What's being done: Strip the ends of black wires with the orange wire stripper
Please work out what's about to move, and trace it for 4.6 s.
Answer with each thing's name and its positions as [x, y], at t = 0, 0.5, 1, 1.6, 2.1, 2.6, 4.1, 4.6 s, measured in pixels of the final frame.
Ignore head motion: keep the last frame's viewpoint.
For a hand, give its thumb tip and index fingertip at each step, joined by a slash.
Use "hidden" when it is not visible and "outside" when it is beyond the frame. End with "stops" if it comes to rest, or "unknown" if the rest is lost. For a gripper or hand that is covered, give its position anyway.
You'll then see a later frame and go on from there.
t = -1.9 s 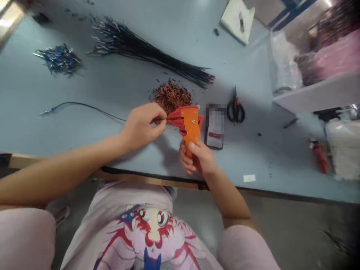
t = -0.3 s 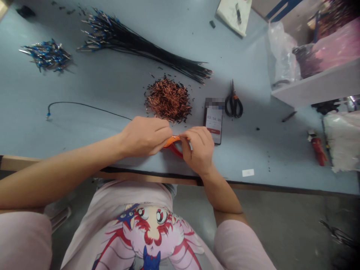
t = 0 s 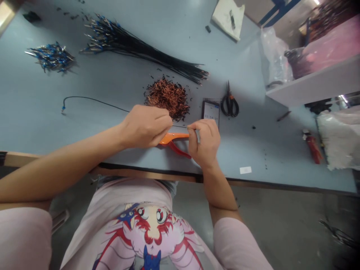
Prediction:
black wire with blue connector: [110, 105] [76, 95] [95, 108] [101, 106] [104, 115] [107, 118] [51, 81] [102, 94]
left hand: [169, 126]/[164, 130] [147, 89]/[143, 93] [162, 113]/[159, 118] [165, 120]/[162, 122] [168, 127]/[165, 129] [170, 130]/[165, 130] [119, 62]/[117, 60] [152, 101]/[151, 104]
right hand: [191, 128]/[187, 131] [212, 114]/[206, 113] [188, 121]/[185, 114] [184, 123]/[179, 124] [176, 127]/[174, 128] [173, 132]/[173, 131] [218, 107]/[207, 106] [168, 149]/[172, 135]

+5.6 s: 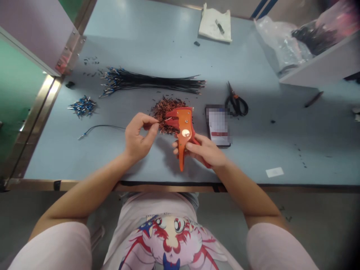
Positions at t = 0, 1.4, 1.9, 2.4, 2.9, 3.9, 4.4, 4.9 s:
orange wire stripper: [185, 131] [184, 140] [183, 141] [184, 142] [183, 141] [189, 131] [190, 129] [187, 130]
black wire with blue connector: [114, 127] [129, 134] [128, 135] [129, 135] [129, 135] [120, 137] [117, 138] [117, 138]
left hand: [155, 124]/[157, 125] [177, 140]/[176, 141] [178, 142]/[177, 141] [179, 143]/[176, 143] [177, 142]/[175, 141] [164, 131]/[162, 130] [162, 128]/[163, 128] [161, 128]/[162, 126]
right hand: [184, 144]/[178, 139] [190, 150]/[174, 149] [189, 150]/[175, 152] [186, 148]/[178, 153] [186, 146]/[178, 152] [188, 136]/[185, 136] [184, 141]/[186, 134] [184, 147]/[183, 135]

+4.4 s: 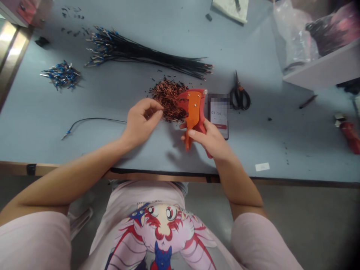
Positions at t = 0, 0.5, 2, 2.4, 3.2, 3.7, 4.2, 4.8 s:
orange wire stripper: [194, 116] [190, 117] [186, 122] [197, 117] [192, 122] stops
black wire with blue connector: [107, 119] [107, 119] [108, 114] [103, 114] [107, 112] [108, 113] [110, 110] [110, 112]
right hand: [185, 130]/[187, 123] [185, 136]/[183, 123] [189, 141]/[178, 129] [190, 133]/[186, 124] [186, 137]/[183, 132] [184, 133]/[184, 140] [190, 137]/[180, 134] [187, 137]/[181, 140]

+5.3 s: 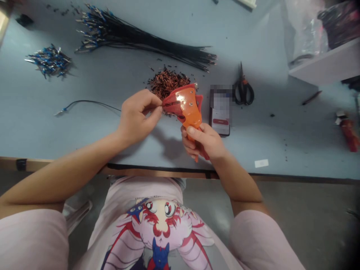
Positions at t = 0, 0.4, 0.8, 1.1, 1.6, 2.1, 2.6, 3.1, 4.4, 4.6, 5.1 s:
orange wire stripper: [192, 116] [199, 106] [169, 133] [173, 135] [173, 135] [173, 135] [173, 135] [173, 135] [173, 135] [175, 134] [183, 124]
black wire with blue connector: [105, 104] [93, 98] [84, 97] [109, 110] [111, 107] [68, 95] [122, 112] [134, 108] [114, 110] [115, 109] [95, 110]
left hand: [159, 107]/[159, 112] [149, 93]/[150, 99] [151, 92]/[150, 98] [168, 120]/[169, 124] [173, 127]/[170, 130] [153, 100]/[152, 107] [171, 126]/[171, 125] [171, 123]/[171, 123] [161, 107]/[163, 109] [158, 107]/[161, 109] [141, 79]/[137, 79]
right hand: [187, 127]/[186, 136] [196, 121]/[191, 120] [172, 143]/[172, 129] [183, 126]/[180, 121] [181, 125]/[178, 129] [193, 112]/[187, 116] [176, 125]/[170, 122] [182, 120]/[175, 121] [187, 118]/[187, 120] [176, 141]/[180, 131] [187, 134]/[184, 122]

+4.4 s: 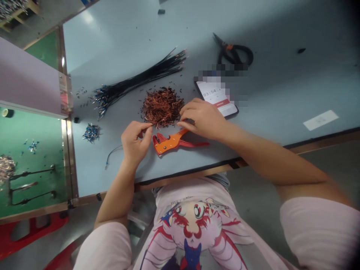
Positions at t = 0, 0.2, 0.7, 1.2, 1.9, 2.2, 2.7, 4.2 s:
orange wire stripper: [175, 140] [175, 140] [173, 130] [170, 125] [167, 132] [166, 132] [166, 131] [171, 119]
black wire with blue connector: [120, 147] [120, 146] [110, 153] [116, 151] [126, 150] [126, 150] [129, 150] [121, 153]
left hand: [150, 127]/[153, 127] [149, 128]/[152, 128] [126, 119]/[125, 120] [143, 125]/[143, 125] [162, 133]/[162, 134] [163, 134]/[164, 134] [164, 136]/[167, 133] [149, 124]/[147, 124]
right hand: [178, 122]/[182, 123] [179, 145]/[180, 135] [182, 136]/[177, 127] [168, 130]/[168, 130] [174, 139]/[165, 138] [173, 140]/[165, 139] [170, 137]/[168, 140] [169, 124]/[174, 127]

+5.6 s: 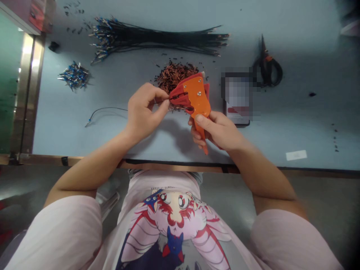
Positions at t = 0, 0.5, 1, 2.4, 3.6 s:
orange wire stripper: [200, 106] [201, 106] [201, 107] [201, 108] [187, 123]
black wire with blue connector: [120, 109] [122, 109] [118, 104] [114, 109] [104, 107]
left hand: [169, 102]/[167, 104] [169, 100]/[166, 106] [165, 97]/[166, 102] [167, 98]/[170, 103] [156, 81]/[153, 84]
right hand: [193, 116]/[192, 124] [196, 117]/[192, 125] [196, 121]/[189, 125] [199, 119]/[189, 125] [187, 133]/[190, 118]

